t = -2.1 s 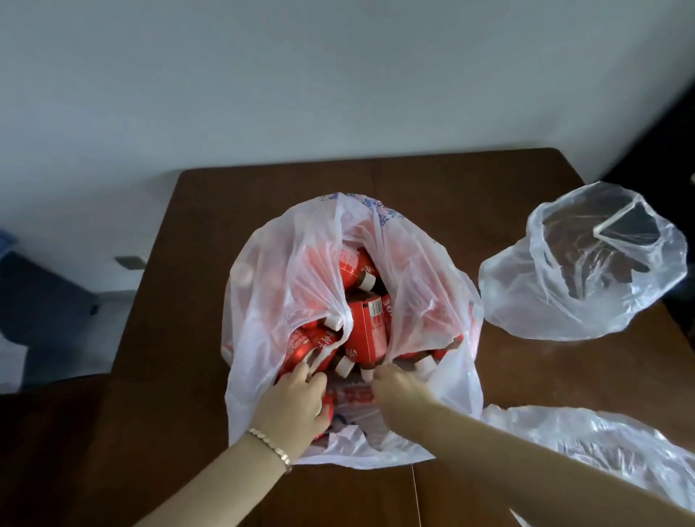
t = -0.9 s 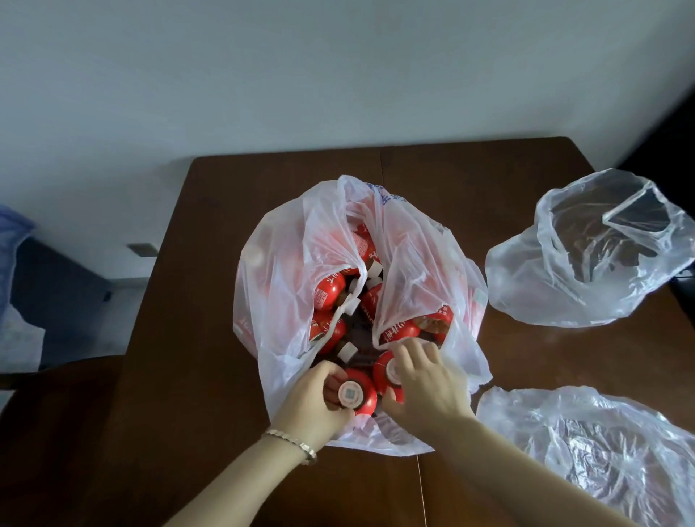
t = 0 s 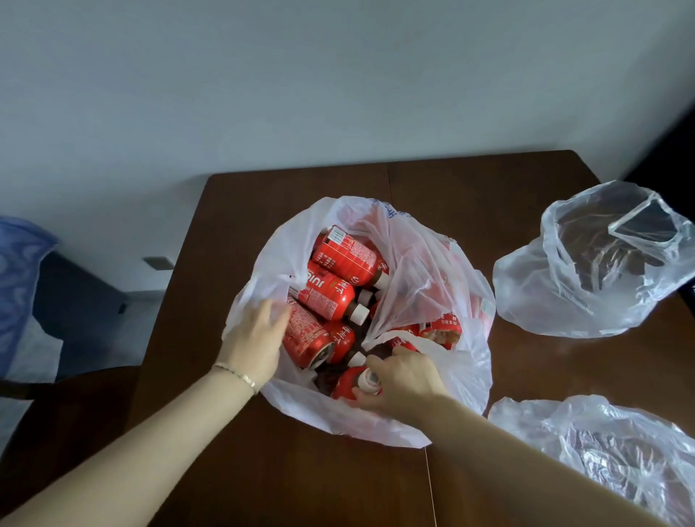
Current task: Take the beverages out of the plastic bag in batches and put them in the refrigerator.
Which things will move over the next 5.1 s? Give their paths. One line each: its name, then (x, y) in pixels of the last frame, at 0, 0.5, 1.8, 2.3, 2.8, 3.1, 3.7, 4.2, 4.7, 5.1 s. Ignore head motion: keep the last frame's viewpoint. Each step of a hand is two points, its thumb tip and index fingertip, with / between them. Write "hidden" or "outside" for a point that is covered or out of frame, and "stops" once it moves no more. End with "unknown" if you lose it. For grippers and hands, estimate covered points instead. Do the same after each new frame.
white plastic shopping bag: (364, 321) (384, 321) (384, 321) hidden hidden hidden hidden hidden hidden hidden
red drink can: (305, 335) (311, 321) hidden hidden hidden hidden hidden hidden hidden hidden
left hand: (274, 345)/(289, 311) (313, 345)/(338, 323) outside unknown
right hand: (344, 381)/(366, 373) (357, 375)/(380, 374) unknown

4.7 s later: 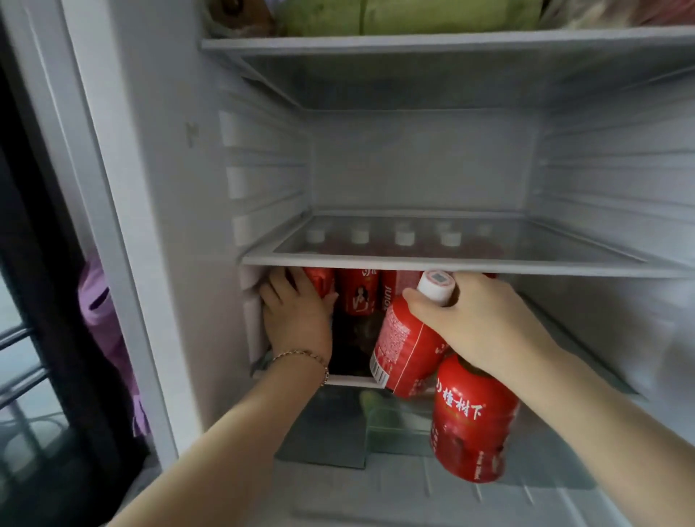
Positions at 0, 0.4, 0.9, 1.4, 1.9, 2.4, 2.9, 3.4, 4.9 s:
red juice bottle with white cap: (410, 339) (404, 347) (410, 344) (411, 339) (411, 338) (392, 318) (354, 288) (357, 299) hidden
red juice bottle with white cap: (472, 416) (471, 423) (528, 373) (499, 336) (495, 291) (494, 290) (494, 290) (494, 290) hidden
left hand: (334, 319)/(293, 284) (427, 342)/(399, 294) (435, 339)/(404, 285) (432, 324)/(407, 288) (434, 323)/(405, 285) (370, 303)/(363, 267) (336, 312)/(330, 292) (306, 376)/(317, 372) unknown
right hand: (400, 287)/(419, 299) (379, 297)/(398, 301) (497, 220)/(509, 260) (451, 324)/(516, 296) (480, 309)/(529, 291) (359, 352)/(388, 282) (331, 314)/(373, 295) (327, 370)/(340, 373) unknown

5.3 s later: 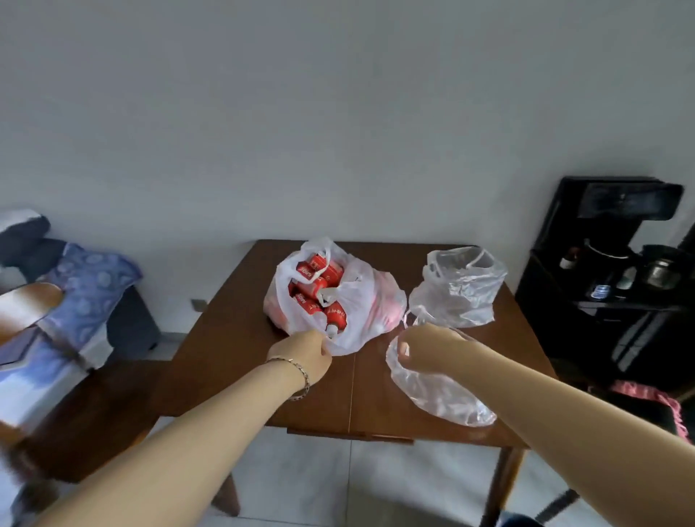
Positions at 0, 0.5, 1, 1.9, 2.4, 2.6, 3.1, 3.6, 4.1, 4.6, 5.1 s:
red juice bottle with white cap: hidden (311, 283) (311, 283) (302, 278) (306, 279) (310, 280) (301, 282) (292, 285) (292, 289) (299, 266) (308, 237)
red juice bottle with white cap: hidden (324, 269) (324, 269) (324, 269) (320, 264) (328, 273) (331, 269) (336, 270) (339, 275) (340, 272) (345, 216)
red juice bottle with white cap: hidden hidden (329, 292) (329, 292) (329, 292) (329, 292) (329, 292) (329, 292) (333, 295) (345, 265) (356, 232)
left hand: (326, 340)/(323, 350) (309, 288)/(309, 288) (312, 302)/(323, 291) (303, 282)/(301, 272) (312, 261)/(311, 262) (327, 269)/(317, 265) (334, 280)/(328, 264) (340, 271)/(329, 264) (340, 276)/(334, 267) (343, 266)/(326, 274) (355, 214)/(335, 210)
right hand: (401, 347)/(404, 349) (330, 295)/(326, 290) (360, 257)/(353, 259) (333, 280)/(340, 263) (323, 272)/(332, 265) (320, 270)/(329, 263) (324, 265)/(328, 265) (337, 310)/(332, 313) (328, 312)/(327, 311) (337, 266)/(343, 265) (357, 224)/(367, 226)

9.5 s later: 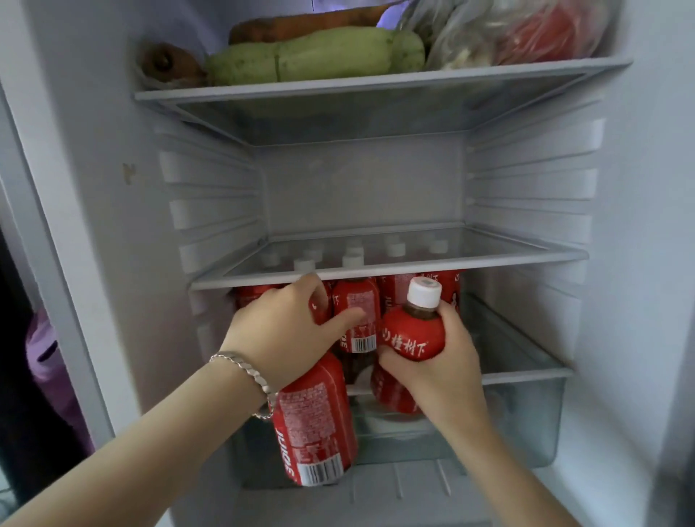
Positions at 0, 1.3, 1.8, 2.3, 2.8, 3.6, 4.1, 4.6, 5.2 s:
red juice bottle with white cap: (312, 415) (483, 341) (451, 301) (450, 298) (456, 299) hidden hidden hidden hidden
red juice bottle with white cap: (408, 350) (404, 308) (404, 308) (404, 308) (404, 308) hidden hidden hidden hidden
left hand: (366, 303)/(327, 304) (408, 323)/(406, 315) (372, 357)/(403, 297) (374, 335)/(378, 275) (329, 377)/(327, 357) unknown
right hand: (369, 355)/(403, 299) (435, 341)/(488, 301) (422, 295)/(470, 268) (392, 324)/(480, 276) (406, 360)/(431, 324) unknown

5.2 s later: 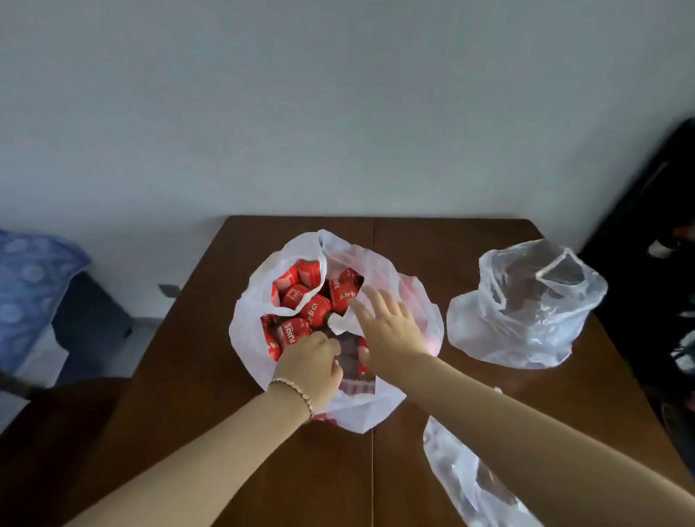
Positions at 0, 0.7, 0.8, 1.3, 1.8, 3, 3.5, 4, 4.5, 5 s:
white plastic shopping bag: (335, 326) (339, 309) (343, 303) (339, 325) (339, 318) (346, 332) stops
red juice bottle with white cap: hidden (373, 334) (373, 334) (373, 334) (379, 354) (341, 346) (339, 345) (338, 348) (338, 348) (340, 339)
red juice bottle with white cap: hidden (373, 274) (373, 274) (373, 274) (373, 274) (369, 278) (364, 276) (359, 331) (362, 334) (365, 338)
left hand: (339, 351)/(342, 340) (370, 334)/(374, 329) (383, 332)/(390, 330) (389, 368)/(403, 371) (400, 330)/(378, 324) (349, 346)/(337, 322) (346, 348)/(338, 323) (347, 349)/(341, 327) (322, 354)/(332, 321) (317, 349)/(329, 334)
right hand: (353, 335)/(348, 292) (452, 233)/(446, 220) (469, 228)/(473, 231) (397, 363)/(398, 345) (404, 318)/(401, 318) (369, 316)/(363, 305) (361, 305)/(366, 298) (358, 333)/(363, 324) (327, 339)/(334, 315) (343, 322)/(347, 301)

